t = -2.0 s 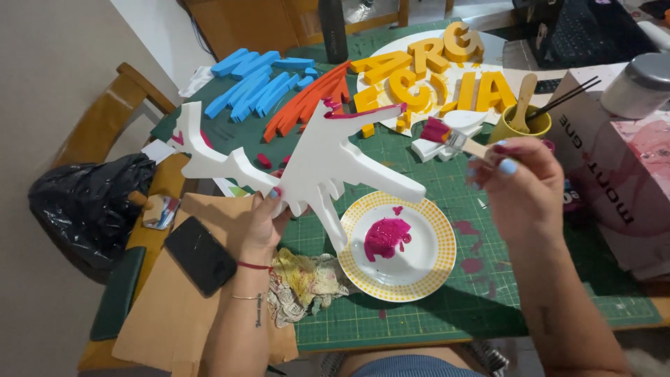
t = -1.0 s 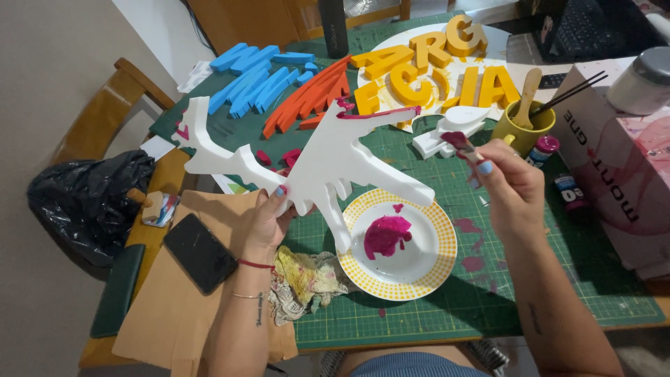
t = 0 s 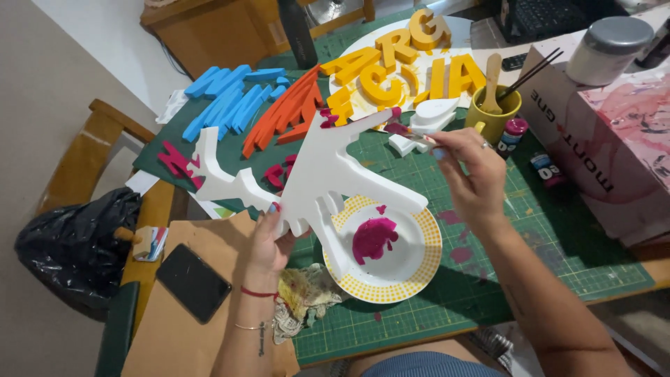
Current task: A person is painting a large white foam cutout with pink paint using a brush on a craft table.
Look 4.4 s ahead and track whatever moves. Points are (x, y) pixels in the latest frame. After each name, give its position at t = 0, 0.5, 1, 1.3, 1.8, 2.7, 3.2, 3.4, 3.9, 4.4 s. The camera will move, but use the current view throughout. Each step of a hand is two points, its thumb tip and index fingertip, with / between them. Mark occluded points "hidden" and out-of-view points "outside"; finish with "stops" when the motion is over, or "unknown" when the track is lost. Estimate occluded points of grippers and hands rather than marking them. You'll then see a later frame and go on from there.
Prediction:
large white foam cutout: (309, 182) (309, 179) (302, 178) (306, 181) (308, 179) (298, 179) (301, 192) (304, 196) (310, 198) (311, 199)
flat wooden paintbrush with green label: (431, 140) (434, 141) (437, 135) (441, 132) (445, 144) (466, 130) (468, 152) (452, 149) (443, 160) (412, 179)
left hand: (275, 203)/(289, 193) (275, 201)/(287, 191) (268, 204)/(284, 197) (272, 204)/(287, 197) (275, 205)/(292, 198) (268, 207)/(272, 195) (276, 215)/(272, 194) (279, 217)/(278, 195) (283, 220)/(278, 198) (288, 219)/(282, 198)
right hand: (438, 148)/(430, 136) (438, 146)/(433, 133) (442, 148)/(438, 130) (448, 142)/(444, 124) (449, 151)/(445, 129) (470, 143)/(472, 124) (493, 190)/(479, 157) (465, 167)/(461, 156) (441, 165)/(448, 162) (413, 183)/(410, 178)

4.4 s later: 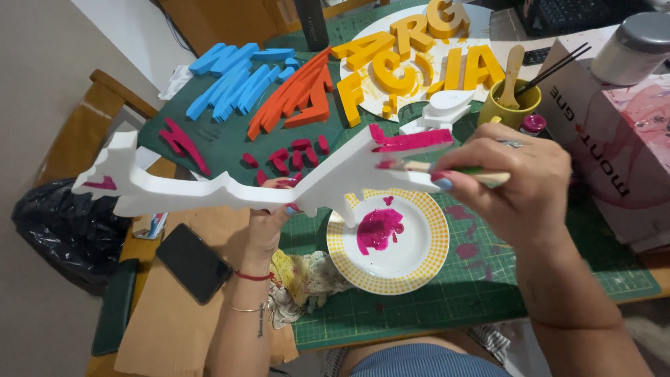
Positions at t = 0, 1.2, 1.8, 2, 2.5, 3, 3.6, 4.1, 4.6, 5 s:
flat wooden paintbrush with green label: (438, 170) (477, 121) (485, 122) (478, 114) (466, 131) (471, 143) (430, 144) (420, 144) (421, 158) (394, 153)
right hand: (440, 175)/(434, 169) (475, 106)/(482, 118) (493, 96)/(489, 119) (490, 95)/(483, 111) (463, 118)/(469, 128) (466, 127)/(461, 140) (460, 134)/(431, 145) (429, 154)/(414, 151) (446, 169)/(424, 167) (404, 177)/(394, 170)

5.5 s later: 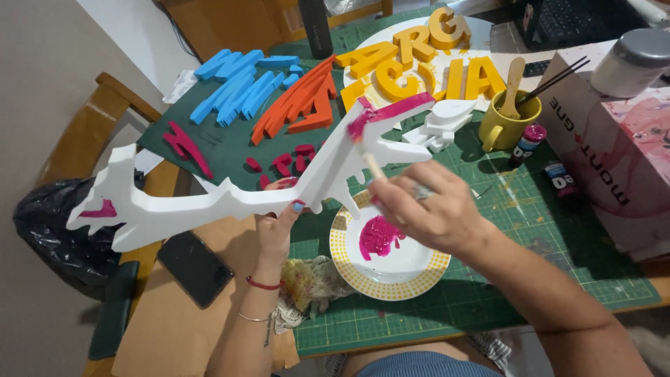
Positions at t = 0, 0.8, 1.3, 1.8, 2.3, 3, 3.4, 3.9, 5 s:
large white foam cutout: (317, 176) (278, 172) (289, 168) (298, 173) (314, 183) (316, 185) (316, 184) (313, 183) (306, 176)
flat wooden paintbrush with green label: (374, 167) (408, 227) (401, 229) (416, 207) (398, 156) (390, 153) (387, 155) (394, 148) (430, 126)
left hand: (300, 199)/(290, 180) (264, 187)/(249, 179) (272, 186)/(262, 176) (276, 191)/(266, 178) (295, 201)/(282, 183) (304, 204)/(287, 186) (302, 202)/(285, 185) (297, 203)/(281, 185) (281, 201)/(274, 183)
right hand: (383, 191)/(375, 186) (414, 231)/(401, 230) (404, 234)/(392, 232) (425, 205)/(415, 210) (426, 179)/(408, 168) (408, 179)/(395, 169) (411, 178)/(396, 171) (416, 175)/(403, 166) (449, 139)/(434, 135)

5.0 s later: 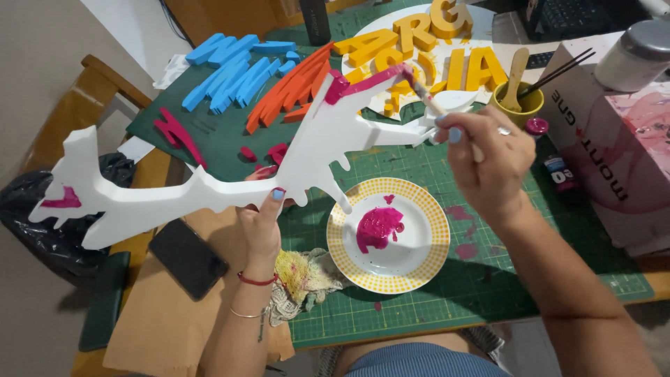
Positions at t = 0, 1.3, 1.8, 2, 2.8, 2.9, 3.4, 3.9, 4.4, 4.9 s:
flat wooden paintbrush with green label: (438, 113) (466, 91) (423, 109) (419, 107) (431, 105) (439, 99) (434, 111) (471, 87) (417, 119) (424, 118)
left hand: (279, 190)/(271, 172) (270, 185)/(283, 172) (270, 187)/(287, 181) (273, 187)/(290, 180) stops
right hand: (459, 127)/(442, 124) (493, 119)/(482, 100) (443, 124)/(433, 108) (436, 123)/(427, 108) (455, 116)/(442, 106) (469, 112)/(457, 103) (463, 120)/(447, 116) (494, 99)/(490, 92) (445, 128)/(430, 114) (448, 131)/(434, 111)

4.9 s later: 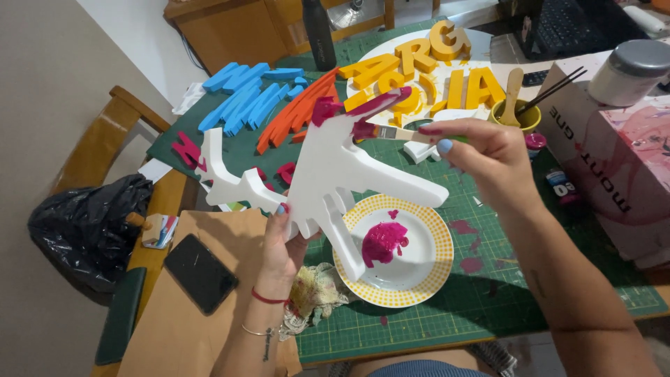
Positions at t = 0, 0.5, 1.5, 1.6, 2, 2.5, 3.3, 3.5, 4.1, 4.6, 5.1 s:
flat wooden paintbrush with green label: (417, 136) (423, 134) (416, 147) (410, 151) (407, 153) (433, 148) (493, 109) (464, 132) (445, 134) (437, 154) (434, 145)
left hand: (281, 206)/(296, 193) (279, 206)/(294, 192) (278, 207)/(292, 192) (280, 208)/(295, 192) (279, 208)/(292, 192) (282, 211)/(289, 196) (284, 211)/(278, 193) (283, 212)/(274, 192) (287, 212)/(275, 191) (293, 214)/(277, 192) (297, 215)/(279, 192)
right hand: (439, 148)/(426, 130) (451, 142)/(436, 124) (447, 149)/(432, 142) (444, 156)/(429, 148) (444, 157)/(427, 153) (474, 151)/(453, 148) (531, 118)/(511, 108) (500, 137)/(479, 131) (471, 143)/(451, 133) (469, 167)/(449, 160) (463, 155)/(443, 147)

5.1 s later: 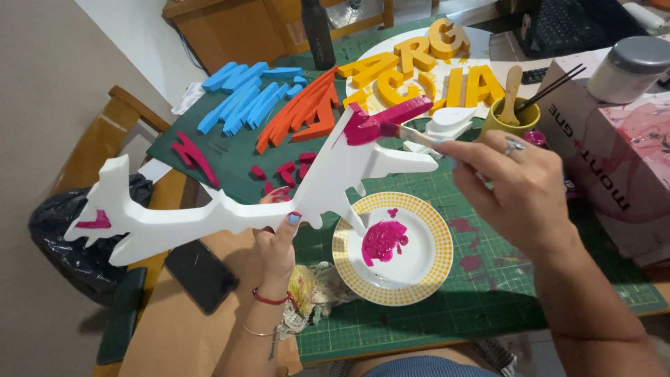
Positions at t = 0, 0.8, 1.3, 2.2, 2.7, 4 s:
flat wooden paintbrush with green label: (433, 143) (440, 138) (375, 188) (465, 127) (462, 139) (443, 140)
right hand: (463, 154)/(443, 146) (460, 151)/(444, 144) (390, 208)/(376, 196) (500, 136)/(494, 125) (481, 152)/(474, 139) (466, 156)/(454, 142)

